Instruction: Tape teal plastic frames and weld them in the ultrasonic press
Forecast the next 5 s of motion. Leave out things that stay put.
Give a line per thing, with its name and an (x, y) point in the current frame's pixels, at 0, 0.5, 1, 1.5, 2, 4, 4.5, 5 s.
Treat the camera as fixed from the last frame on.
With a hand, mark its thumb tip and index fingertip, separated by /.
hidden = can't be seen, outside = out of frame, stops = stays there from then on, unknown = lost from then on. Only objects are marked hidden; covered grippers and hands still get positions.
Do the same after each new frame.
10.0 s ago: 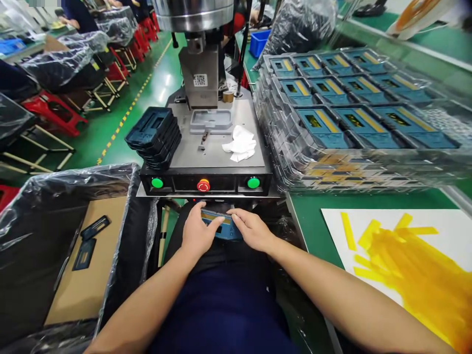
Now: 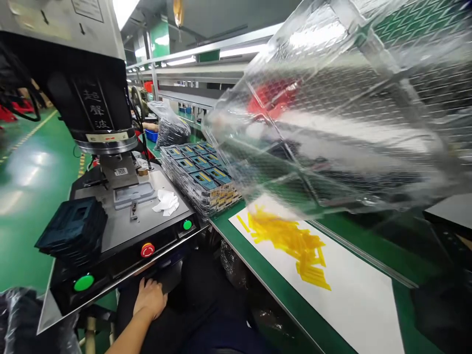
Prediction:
clear plastic tray: hidden (226, 127) (219, 158) (203, 163) (216, 160) (212, 163) stops
teal plastic frame: (68, 222) (68, 222) (68, 222) (68, 222) (68, 222) (68, 222) (109, 246) (145, 267)
left hand: (167, 292)/(162, 288) (167, 291)/(163, 286) (169, 289)/(165, 284) (169, 289)/(166, 286) (170, 289)/(166, 285) (109, 233)/(105, 227) unknown

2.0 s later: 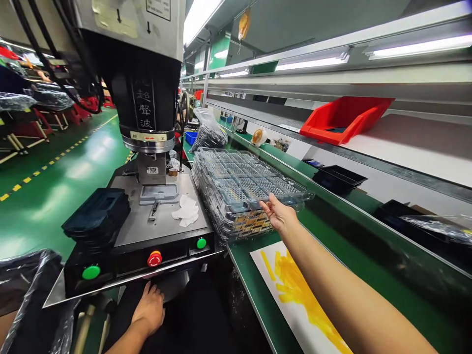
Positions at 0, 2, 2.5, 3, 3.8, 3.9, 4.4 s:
teal plastic frame: (94, 210) (94, 210) (121, 244) (148, 280) (185, 311) (185, 311) (192, 310)
yellow tape strip: (268, 265) (268, 265) (268, 265) (265, 259) (192, 301) (185, 308) (184, 305)
left hand: (165, 308)/(163, 299) (120, 236)/(119, 227) unknown

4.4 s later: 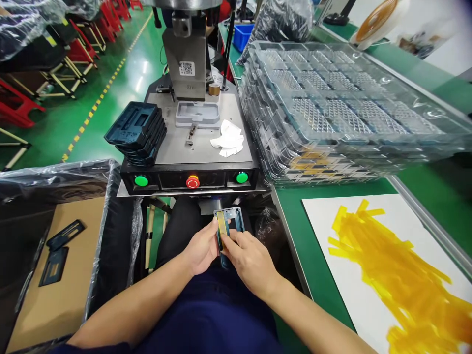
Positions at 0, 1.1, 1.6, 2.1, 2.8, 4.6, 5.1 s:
teal plastic frame: (229, 233) (194, 143) (201, 110) (198, 110) (194, 107) (194, 107) (193, 113)
yellow tape strip: (222, 227) (192, 152) (202, 115) (197, 115) (190, 110) hidden hidden
left hand: (220, 219)/(233, 220) (185, 221)/(191, 214) (174, 224)/(181, 222) (175, 219)/(181, 219) (182, 216)/(182, 216) (194, 223)/(184, 208) (189, 222)/(182, 208)
right hand: (226, 246)/(220, 237) (212, 159)/(205, 131) (212, 118)/(209, 104) (202, 112)/(202, 109) (186, 122)/(187, 120) unknown

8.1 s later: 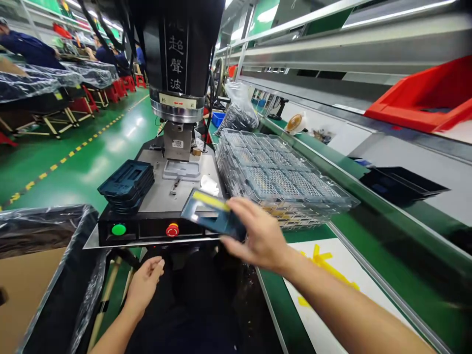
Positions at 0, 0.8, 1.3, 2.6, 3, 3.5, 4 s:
teal plastic frame: (214, 215) (239, 138) (234, 135) hidden (236, 138) stops
yellow tape strip: (211, 201) hidden hidden hidden (239, 136) stops
teal plastic frame: (126, 178) (126, 178) (126, 178) (124, 281) (177, 310) (185, 296) (182, 295)
left hand: (164, 261)/(163, 260) (160, 271)/(163, 271) (163, 267)/(166, 270) (137, 272)/(149, 267) (171, 283)/(174, 282) (174, 287)/(176, 281) (172, 289)/(173, 283)
right hand: (226, 235)/(224, 203) (232, 136)/(246, 135) (229, 131)/(245, 131) (169, 308)/(129, 312) (232, 299)/(224, 288) (315, 252)/(319, 250) unknown

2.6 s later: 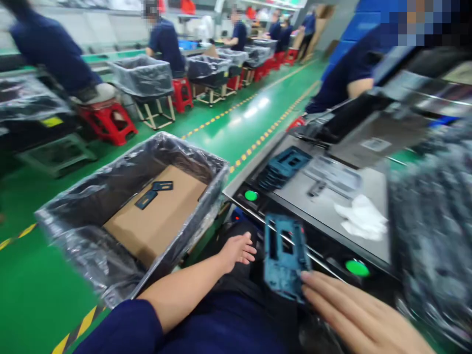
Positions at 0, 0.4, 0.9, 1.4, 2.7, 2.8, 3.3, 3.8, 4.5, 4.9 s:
teal plastic frame: (285, 256) (276, 304) (284, 300) (282, 296) (307, 290) (305, 288) (302, 260) (340, 178) (336, 169) (353, 167)
yellow tape strip: hidden hidden hidden hidden (302, 296) (301, 294) (299, 264) (332, 180) (330, 171) (346, 169)
left hand: (252, 240)/(256, 243) (277, 276)/(275, 276) (277, 282)/(274, 276) (274, 281)/(271, 275) (292, 293)/(288, 278) (291, 292)/(286, 276) (272, 248)/(274, 248) (248, 244)/(245, 245) (250, 239)/(248, 242) (249, 244)/(244, 243)
right hand: (335, 331)/(299, 292) outside outside unknown

